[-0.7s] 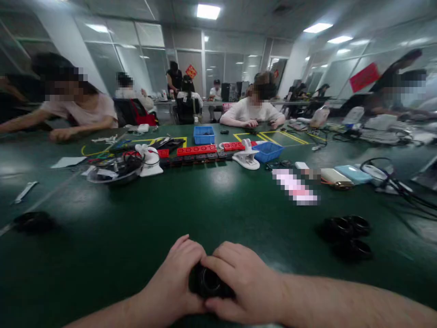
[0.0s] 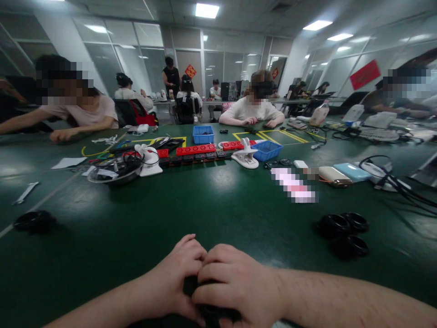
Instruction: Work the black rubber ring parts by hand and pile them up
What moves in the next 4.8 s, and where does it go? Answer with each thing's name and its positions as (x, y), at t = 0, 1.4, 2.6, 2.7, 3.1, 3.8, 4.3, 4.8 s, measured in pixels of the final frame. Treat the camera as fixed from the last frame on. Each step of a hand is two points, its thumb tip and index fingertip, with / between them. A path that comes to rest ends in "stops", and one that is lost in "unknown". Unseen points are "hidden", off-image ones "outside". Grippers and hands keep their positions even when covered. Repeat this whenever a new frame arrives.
black rubber ring part: (207, 297) hidden (206, 302) (214, 303) (212, 293) (216, 290) (209, 289) (212, 289)
left hand: (203, 323)/(212, 291) (209, 315)/(219, 280) outside/(226, 274) outside/(217, 261) (216, 314)/(212, 276) (211, 323)/(219, 249) (209, 308)/(215, 273) (190, 317)/(207, 238)
right hand: (214, 327)/(197, 306) outside outside/(187, 317) outside/(200, 284) (201, 320)/(208, 281) outside/(204, 275) (217, 306)/(202, 296) (230, 263)/(220, 255)

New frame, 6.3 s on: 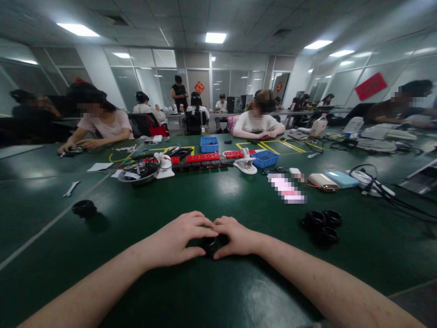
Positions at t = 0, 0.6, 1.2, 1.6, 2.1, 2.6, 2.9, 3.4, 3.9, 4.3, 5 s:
left hand: (203, 252)/(221, 240) (218, 247)/(205, 237) (205, 244)/(221, 238) (221, 244)/(209, 234) (205, 244)/(224, 239) (221, 246)/(209, 237) (213, 244)/(223, 230) (217, 246)/(214, 233) (213, 241)/(223, 232) (209, 244)/(223, 233) (209, 239)/(226, 230)
right hand: (215, 262)/(205, 238) (208, 258)/(213, 239) (209, 260)/(208, 239) (206, 256)/(211, 237) (213, 262)/(208, 241) (205, 259)/(212, 239) (217, 259)/(208, 235) (211, 258)/(213, 237) (217, 260)/(209, 236) stops

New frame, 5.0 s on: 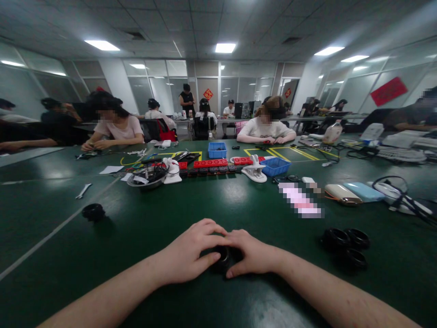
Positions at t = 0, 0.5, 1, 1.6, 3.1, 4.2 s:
left hand: (217, 256)/(236, 247) (221, 269)/(225, 250) (230, 267)/(223, 242) (219, 267)/(230, 251) (229, 267)/(216, 252) (226, 263)/(217, 249)
right hand: (227, 280)/(212, 248) (222, 280)/(222, 254) (220, 286)/(217, 249) (223, 282)/(220, 253) (216, 277)/(222, 253) (218, 278)/(223, 252)

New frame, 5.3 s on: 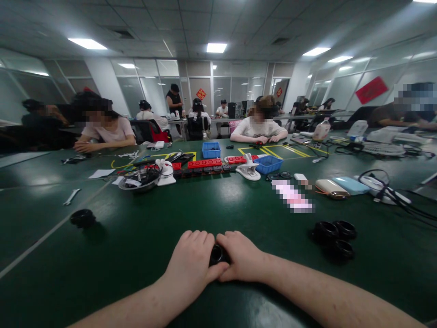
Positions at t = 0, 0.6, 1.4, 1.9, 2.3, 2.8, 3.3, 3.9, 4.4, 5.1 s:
left hand: (223, 264)/(211, 253) (210, 263)/(226, 256) (221, 260)/(209, 249) (207, 267)/(220, 253) (222, 259)/(208, 249) (207, 264)/(222, 253) (218, 263)/(207, 251) (205, 256)/(224, 250) (209, 263)/(223, 254) (218, 260)/(210, 244)
right hand: (216, 279)/(219, 253) (220, 278)/(216, 260) (210, 285)/(214, 252) (216, 278)/(217, 260) (212, 270)/(217, 254) (218, 275)/(216, 257) (214, 277)/(219, 253) (216, 284)/(214, 257) stops

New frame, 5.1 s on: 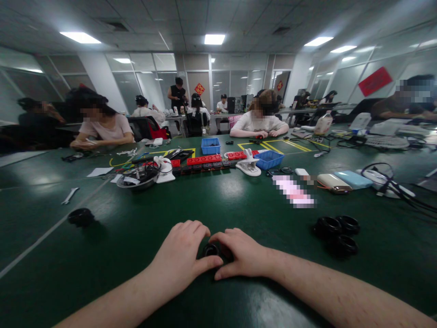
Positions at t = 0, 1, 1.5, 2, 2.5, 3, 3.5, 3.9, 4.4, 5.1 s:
left hand: (217, 258)/(209, 241) (218, 257)/(207, 252) (208, 255)/(228, 254) (207, 260)/(226, 257) (221, 262)/(210, 248) (216, 257)/(222, 242) (212, 263)/(221, 248) (221, 263)/(210, 249) (206, 261)/(227, 251) (226, 272)/(215, 245)
right hand: (215, 281)/(210, 247) (215, 276)/(218, 252) (218, 274)/(215, 254) (216, 280)/(216, 256) (215, 276)/(217, 251) (219, 278)/(214, 254) (217, 277)/(221, 254) (214, 279)/(215, 248) (218, 277)/(215, 255) (216, 281)/(216, 250)

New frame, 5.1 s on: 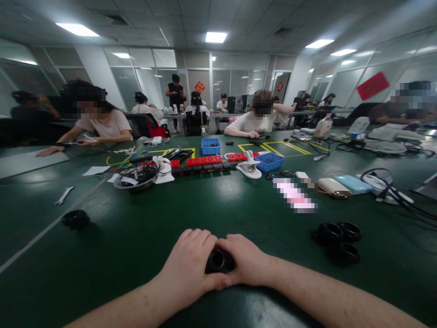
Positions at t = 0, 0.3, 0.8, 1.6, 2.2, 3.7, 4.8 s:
black rubber ring part: (219, 261) (221, 266) (217, 266) (212, 260) (215, 263) (220, 263) (226, 266)
left hand: (228, 281)/(216, 251) (212, 274)/(234, 263) (217, 285)/(226, 263) (231, 267)/(208, 253) (221, 283)/(207, 258) (236, 265)/(208, 254) (227, 260)/(209, 248)
right hand: (217, 290)/(217, 256) (225, 285)/(217, 265) (221, 289)/(216, 266) (216, 295)/(209, 260) (218, 291)/(212, 262) (221, 298)/(218, 268) (222, 294)/(220, 259)

